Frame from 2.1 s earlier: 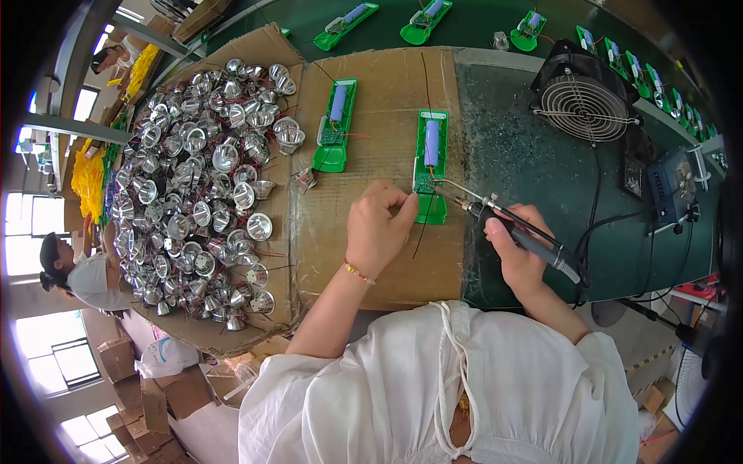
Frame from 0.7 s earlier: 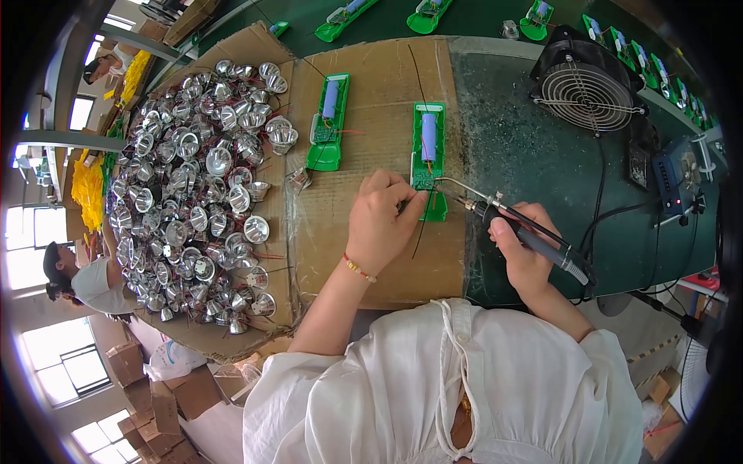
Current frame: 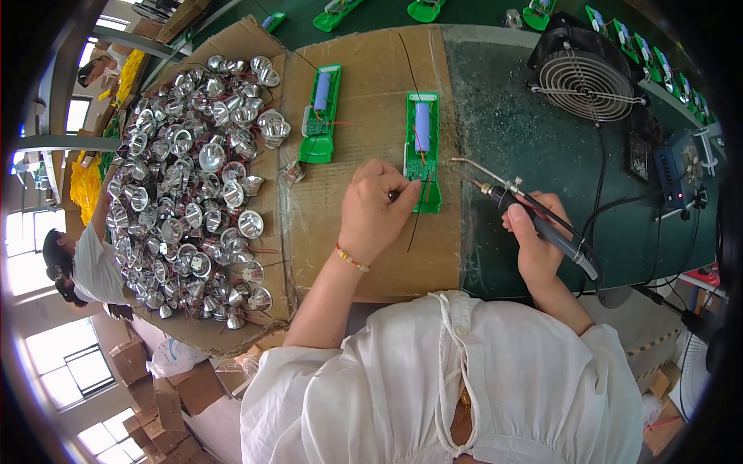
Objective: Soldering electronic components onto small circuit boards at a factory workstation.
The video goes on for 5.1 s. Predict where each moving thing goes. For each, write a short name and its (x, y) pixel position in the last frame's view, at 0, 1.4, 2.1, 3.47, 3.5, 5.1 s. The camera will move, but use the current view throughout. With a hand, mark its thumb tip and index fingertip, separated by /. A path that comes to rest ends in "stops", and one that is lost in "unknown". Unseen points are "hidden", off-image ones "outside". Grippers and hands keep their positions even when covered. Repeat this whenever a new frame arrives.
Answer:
soldering iron with solder feeder: (543, 227) (556, 209) (564, 210) (525, 220) stops
green flashlight housing with battery: (426, 8) (421, 88) (427, 144) stops
silver reflector cup with wires: (293, 173) (293, 173) (311, 198) hidden hidden hidden
left hand: (415, 187)/(409, 192) (392, 133)/(386, 137) (317, 193)/(310, 184) (411, 177)/(404, 179) stops
right hand: (513, 208)/(520, 201) (535, 193)/(537, 191) (545, 190)/(546, 188) (488, 209)/(499, 199) (488, 207)/(499, 198) (489, 202)/(497, 195)

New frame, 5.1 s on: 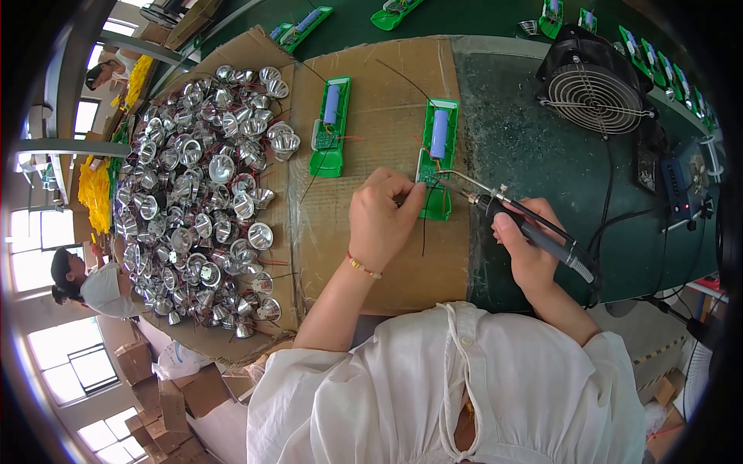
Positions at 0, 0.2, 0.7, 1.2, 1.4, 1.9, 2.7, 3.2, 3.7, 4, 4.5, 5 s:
soldering iron with solder feeder: (535, 232) (530, 228) (540, 234) (529, 231) (527, 230) (561, 230) (563, 216) (560, 217) (559, 218) (560, 219) (558, 244) (528, 254)
green flashlight housing with battery: (331, 126) (331, 126) (331, 126) (331, 126) (331, 126) (331, 126) (386, 152) (420, 177) stops
silver reflector cup with wires: hidden hidden hidden hidden hidden hidden hidden hidden (336, 172) (325, 166) (369, 259) hidden
left hand: (418, 188)/(411, 193) (420, 186)/(412, 194) (419, 185)/(412, 194) (419, 185)/(412, 194) (417, 187)/(411, 195) (412, 191)/(408, 194) (405, 140)/(388, 103) (278, 129)/(270, 151) (312, 172)/(308, 169) (304, 158)/(301, 154) (363, 219)/(363, 220) (407, 215)/(401, 221)
right hand: (497, 218)/(506, 211) (492, 215)/(500, 209) (510, 218)/(517, 207) (495, 220)/(505, 210) (492, 218)/(502, 209) (534, 214)/(541, 208) (542, 201)/(546, 195) (539, 200)/(541, 195) (539, 202)/(544, 198) (541, 203)/(545, 197) (526, 230)/(534, 218) (491, 242)/(502, 236)

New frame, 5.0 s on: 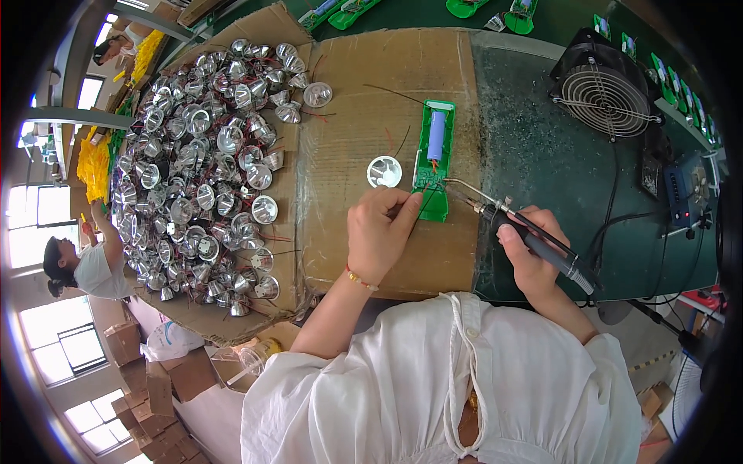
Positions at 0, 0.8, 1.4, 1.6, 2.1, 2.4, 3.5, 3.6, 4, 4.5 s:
soldering iron with solder feeder: (536, 242) (539, 241) (533, 232) (529, 229) (537, 230) (553, 229) (567, 226) (568, 224) (576, 216) (575, 218)
green flashlight housing with battery: (467, 6) (467, 6) (467, 6) (467, 6) (467, 6) (467, 6) (499, 16) (475, 50) (450, 152) (450, 152)
silver reflector cup with wires: (384, 173) (384, 173) (384, 173) (384, 173) (384, 173) (350, 132) hidden hidden (334, 156) hidden
left hand: (418, 197)/(411, 203) (419, 198)/(411, 204) (417, 192)/(411, 198) (417, 192)/(411, 198) (416, 194)/(410, 199) (391, 174)/(389, 179) (487, 49)/(467, 31) (465, 92)/(447, 70) (373, 180)/(345, 165) (362, 173)/(361, 170)
right hand: (502, 227)/(512, 223) (504, 225)/(514, 217) (497, 218)/(504, 212) (494, 213)/(500, 209) (505, 214)/(512, 206) (527, 209)/(531, 202) (539, 207)/(548, 205) (541, 206)/(549, 204) (558, 197)/(560, 194) (556, 198)/(560, 195)

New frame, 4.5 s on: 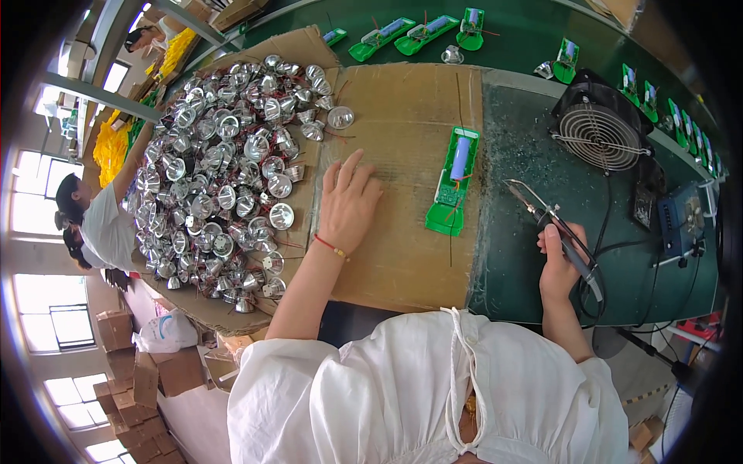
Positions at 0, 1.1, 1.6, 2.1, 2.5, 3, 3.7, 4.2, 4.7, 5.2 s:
soldering iron with solder feeder: (567, 246) (531, 261) (542, 262) (543, 263) (541, 261) (534, 253) (538, 255) (563, 254) stops
green flashlight housing with battery: (454, 181) (454, 181) (454, 181) (454, 181) (454, 181) (454, 181) (454, 181) (455, 175) (554, 59) (554, 59)
green flashlight housing with battery: (426, 35) (426, 35) (426, 35) (426, 35) (426, 35) (426, 35) (426, 35) (426, 35) (483, 25) (448, 83)
silver reflector cup with wires: hidden hidden hidden (403, 208) (407, 207) hidden hidden (427, 238) (522, 63) (522, 63)
left hand: (374, 193)/(374, 191) (439, 209)/(432, 207) (441, 209)/(433, 209) (417, 233)/(422, 216) (423, 232)/(421, 225) (434, 208)/(426, 211) (433, 208)/(426, 211) (428, 207)/(424, 207) (492, 35)/(474, 27) (441, 130)/(430, 133)
right hand: (550, 227)/(553, 224) (501, 245)/(511, 242) (515, 244)/(524, 238) (518, 246)/(526, 239) (515, 246)/(524, 241) (502, 236)/(510, 232) (512, 237)/(520, 232) (544, 238)/(550, 235) (533, 238)/(541, 237) (537, 237)/(543, 234)

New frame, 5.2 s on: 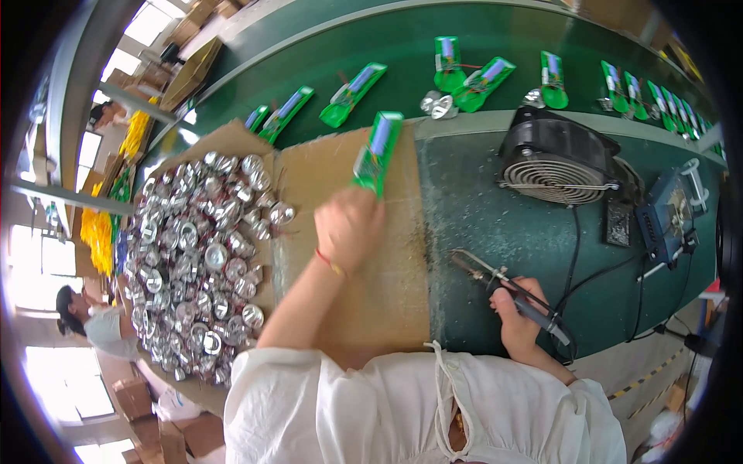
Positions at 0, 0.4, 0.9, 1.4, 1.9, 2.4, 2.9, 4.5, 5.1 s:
soldering iron with solder feeder: (522, 304) (528, 298) (525, 300) (489, 322) (488, 318) (499, 317) (501, 319) (536, 308) (534, 303)
green flashlight housing with battery: (377, 154) (396, 261) (396, 261) (396, 261) (396, 261) (396, 261) (396, 261) (396, 261) (405, 258)
silver reflector cup with wires: (261, 230) (261, 230) (352, 316) (380, 337) hidden hidden hidden (370, 321) (370, 321)
left hand: (381, 204)/(370, 211) (298, 250)/(292, 242) (346, 281)/(344, 279) (389, 291)/(385, 294) (390, 290)/(386, 297) (389, 287)/(385, 295) (384, 294)/(383, 292) (382, 266)/(368, 241) (419, 230)/(400, 202)
right hand: (497, 293)/(505, 287) (509, 282)/(512, 277) (502, 289)/(509, 280) (457, 313)/(467, 305) (455, 308)/(464, 300) (469, 308)/(476, 298) (470, 309)/(479, 300) (517, 293)/(521, 285) (512, 288)/(517, 280)

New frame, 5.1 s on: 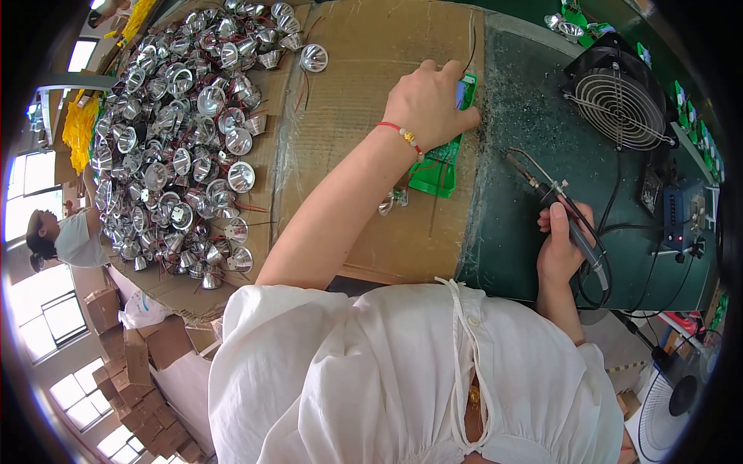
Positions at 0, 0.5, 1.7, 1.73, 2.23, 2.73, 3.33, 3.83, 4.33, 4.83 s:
soldering iron with solder feeder: (574, 227) (570, 227) (552, 233) (552, 233) (554, 236) (571, 228) (569, 222) (562, 238) (536, 251) (537, 254)
green flashlight housing with battery: (446, 137) outside (527, 49) (536, 43) (567, 8) stops
green flashlight housing with battery: outside outside outside outside outside (443, 148) stops
silver reflector cup with wires: (392, 201) (362, 84) hidden hidden (534, 5) stops
silver reflector cup with wires: (313, 58) (313, 58) (313, 58) (313, 58) (313, 58) (313, 58) (313, 59) (380, 208) hidden hidden
left hand: (469, 110)/(452, 78) outside (547, 42)/(538, 20) (554, 41)/(545, 19) outside (395, 142)/(370, 110) (309, 83)/(314, 80) (386, 176)/(385, 171) (417, 184)/(409, 187) (419, 186)/(410, 191)
right hand: (556, 203)/(559, 198) (552, 202)/(553, 199) (526, 214)/(534, 212) (525, 215)/(534, 213) (526, 217)/(537, 212) (554, 203)/(554, 200) (552, 197)/(553, 195) (538, 219)/(545, 211) (504, 230)/(514, 227) (504, 227)/(515, 225)

